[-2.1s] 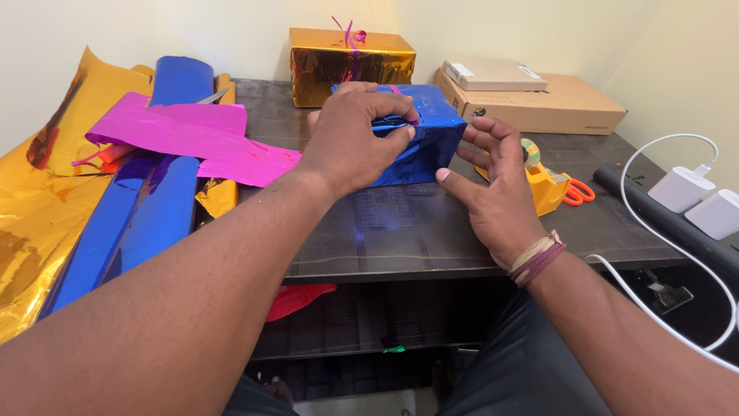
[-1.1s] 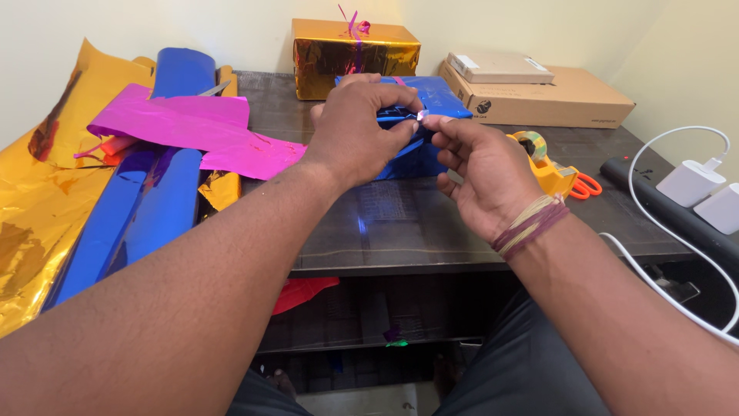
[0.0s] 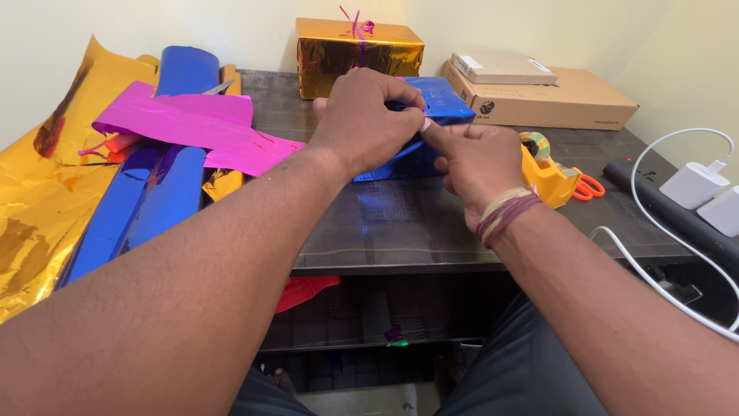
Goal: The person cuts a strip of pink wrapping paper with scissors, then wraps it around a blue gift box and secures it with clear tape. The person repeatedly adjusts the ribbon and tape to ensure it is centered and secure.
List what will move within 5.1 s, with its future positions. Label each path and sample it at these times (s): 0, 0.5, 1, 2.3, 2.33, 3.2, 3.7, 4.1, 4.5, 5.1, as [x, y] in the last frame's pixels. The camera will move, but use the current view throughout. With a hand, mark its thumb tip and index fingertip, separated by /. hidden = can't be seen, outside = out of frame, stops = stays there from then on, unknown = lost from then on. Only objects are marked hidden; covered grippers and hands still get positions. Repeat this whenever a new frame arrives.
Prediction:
blue wrapped gift box: [425, 125] [434, 122] [435, 123] [449, 110] [453, 110] [447, 106] [427, 101] [415, 123] [415, 136] [398, 127]
thin pink ribbon strip: hidden hidden hidden hidden hidden [409, 63] [424, 74] [411, 82] [399, 98] [399, 93]
left hand: [420, 122]/[417, 113] [420, 111]/[417, 113] [421, 127]/[415, 108] [405, 178]/[441, 117] [408, 180]/[440, 115] [409, 151]/[374, 101] [415, 149]/[363, 71] [414, 139]/[356, 62] [411, 149]/[373, 93] [405, 151]/[372, 91]
right hand: [421, 122]/[432, 147] [421, 136]/[433, 155] [424, 157]/[436, 160] [478, 117]/[486, 108] [479, 116]/[484, 107] [528, 102]/[472, 100] [500, 117]/[474, 114] [468, 132]/[452, 130] [491, 127]/[482, 119] [409, 144]/[403, 107]

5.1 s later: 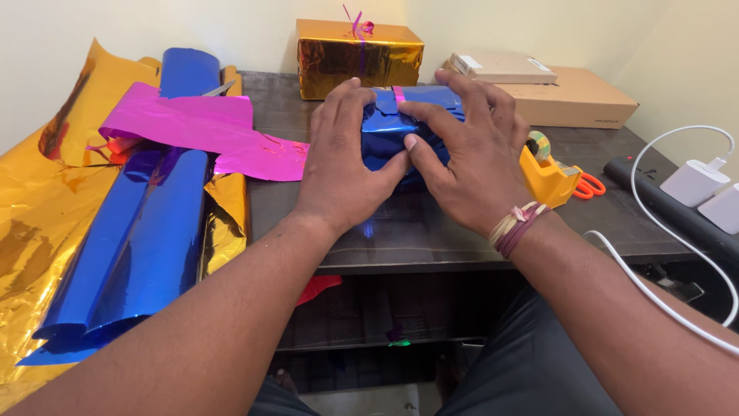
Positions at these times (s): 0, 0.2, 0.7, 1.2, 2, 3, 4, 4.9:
blue wrapped gift box: [398, 131] [400, 130] [405, 133] [404, 133] [412, 135] [413, 119] stops
yellow tape dispenser: [550, 176] [550, 176] [550, 176] [550, 176] [550, 176] [517, 171] [457, 191] [458, 186]
thin pink ribbon strip: [400, 96] [403, 98] [406, 100] [405, 97] [404, 100] [378, 88] stops
left hand: [405, 154]/[372, 94] [405, 155]/[372, 91] [408, 164]/[409, 114] [407, 166]/[405, 105] [413, 164]/[410, 116] [397, 153]/[392, 105] [440, 173]/[392, 105] [438, 173]/[390, 104]
right hand: [409, 147]/[403, 110] [412, 145]/[420, 119] [414, 151]/[428, 118] [413, 154]/[416, 115] [426, 153]/[436, 126] [516, 199]/[548, 154] [500, 166]/[475, 154] [483, 158]/[486, 163]

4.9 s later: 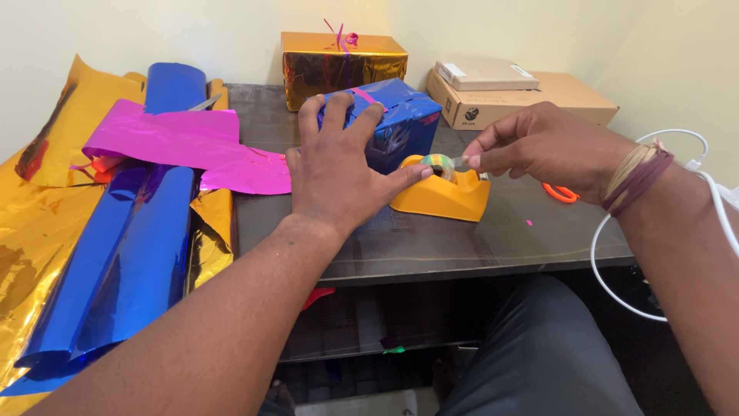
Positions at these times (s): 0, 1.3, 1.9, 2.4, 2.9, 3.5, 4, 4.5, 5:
blue wrapped gift box: [396, 124] [396, 122] [398, 119] [398, 123] [399, 129] [389, 136] [391, 139] [394, 142] [399, 138]
yellow tape dispenser: [442, 192] [443, 191] [440, 189] [483, 173] [480, 181] stops
thin pink ribbon strip: [364, 96] [365, 95] [365, 93] [364, 95] [366, 97] [383, 112] stops
piece of clear tape: [457, 163] [489, 175] [477, 136] [516, 139] [455, 109] [388, 101] [389, 105] [397, 111] [410, 104]
left hand: [425, 179]/[377, 112] [425, 177]/[377, 109] [420, 169]/[378, 110] [383, 161]/[379, 110] [386, 162]/[383, 112] [386, 167]/[380, 107] [386, 169]/[380, 95] [383, 167]/[384, 118] [383, 166]/[384, 118]
right hand: [469, 162]/[472, 167] [504, 169]/[503, 167] [469, 179]/[506, 114] [486, 196]/[548, 114] [476, 129]/[512, 71] [423, 119]/[448, 58] [426, 111]/[443, 57] [422, 95]/[418, 100] [425, 112]/[417, 90]

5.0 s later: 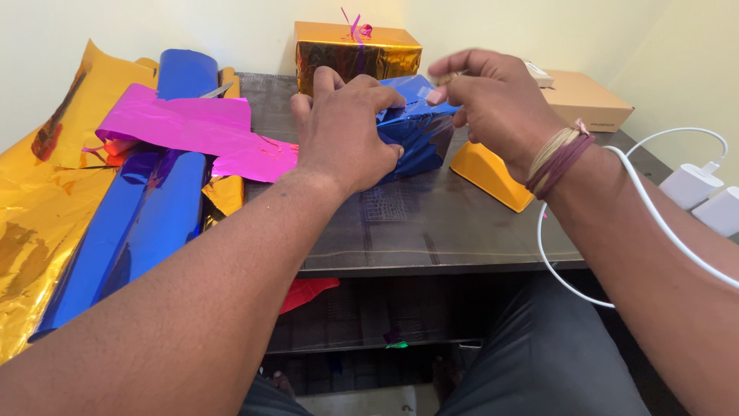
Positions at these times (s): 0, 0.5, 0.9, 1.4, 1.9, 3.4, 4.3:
blue wrapped gift box: [412, 127] [407, 128] [409, 129] [412, 127] [408, 122] [410, 118] [400, 108]
thin pink ribbon strip: [393, 96] [393, 96] [396, 99] hidden hidden [404, 91] [405, 74]
piece of clear tape: [425, 92] [409, 84] [405, 97] [421, 96] hidden hidden hidden
left hand: [395, 155]/[398, 106] [397, 156]/[390, 74] [395, 156]/[400, 90] [391, 146]/[401, 105] [398, 153]/[404, 100] [411, 115]/[404, 95] [349, 54]/[375, 70]
right hand: [440, 100]/[432, 79] [444, 86]/[451, 54] [441, 81]/[430, 92] [443, 93]/[420, 80] [428, 129]/[415, 103] [430, 153]/[415, 95] [430, 152]/[424, 91]

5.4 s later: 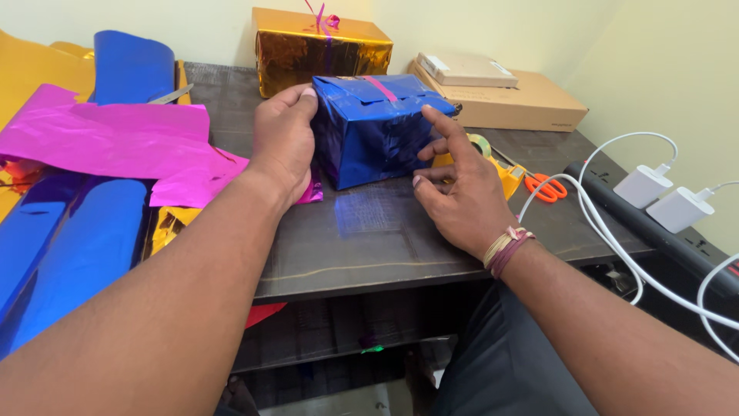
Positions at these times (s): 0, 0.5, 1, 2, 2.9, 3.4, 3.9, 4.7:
blue wrapped gift box: [375, 127] [374, 117] [376, 119] [393, 111] [377, 137] [383, 138] stops
pink wrapping paper sheet: [127, 143] [127, 143] [127, 143] [127, 143] [127, 143] [127, 143] [127, 143] [130, 163]
left hand: [314, 91]/[333, 88] [308, 75]/[326, 89] [310, 69]/[330, 105] [297, 33]/[322, 63] [304, 125]/[292, 95] [256, 79]/[290, 105] [236, 71]/[282, 99] [309, 187]/[289, 179]
right hand: [420, 180]/[428, 107] [417, 187]/[420, 119] [408, 183]/[419, 113] [430, 158]/[432, 124] [400, 197]/[417, 161] [364, 245]/[358, 211] [333, 241]/[327, 216] [329, 234]/[334, 207]

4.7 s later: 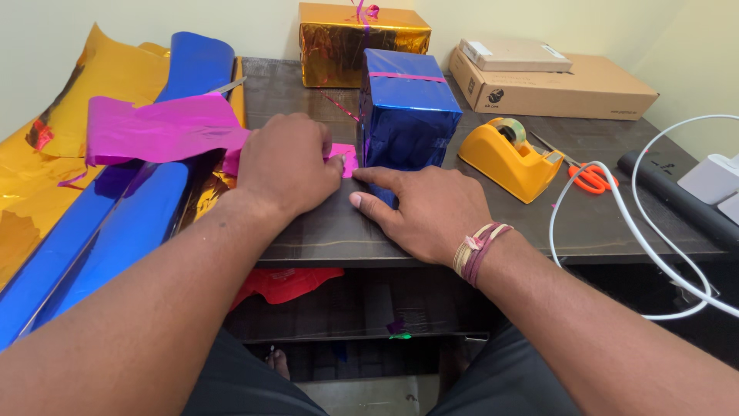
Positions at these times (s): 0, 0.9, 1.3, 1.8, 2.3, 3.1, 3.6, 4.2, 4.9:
blue wrapped gift box: [408, 110] [408, 110] [408, 110] [408, 110] [408, 112] [390, 98] [401, 92] stops
yellow tape dispenser: [510, 159] [510, 159] [510, 159] [510, 159] [510, 159] [501, 157] [488, 170] [440, 180] [439, 182]
pink wrapping paper sheet: [191, 132] [187, 103] [184, 109] [194, 106] stops
left hand: [339, 161]/[322, 154] [308, 128]/[289, 115] [321, 124]/[305, 103] [353, 128]/[359, 102] [363, 147]/[359, 105] [366, 134]/[339, 93] [404, 170]/[380, 159] [417, 209]/[406, 156] [419, 209]/[402, 156]
right hand: [355, 199]/[361, 178] [362, 197]/[365, 180] [360, 194]/[365, 179] [368, 185]/[380, 192] [500, 127]/[492, 137] [500, 191]/[526, 149] [502, 199]/[502, 157] [457, 210]/[446, 161] [467, 158]/[474, 169]

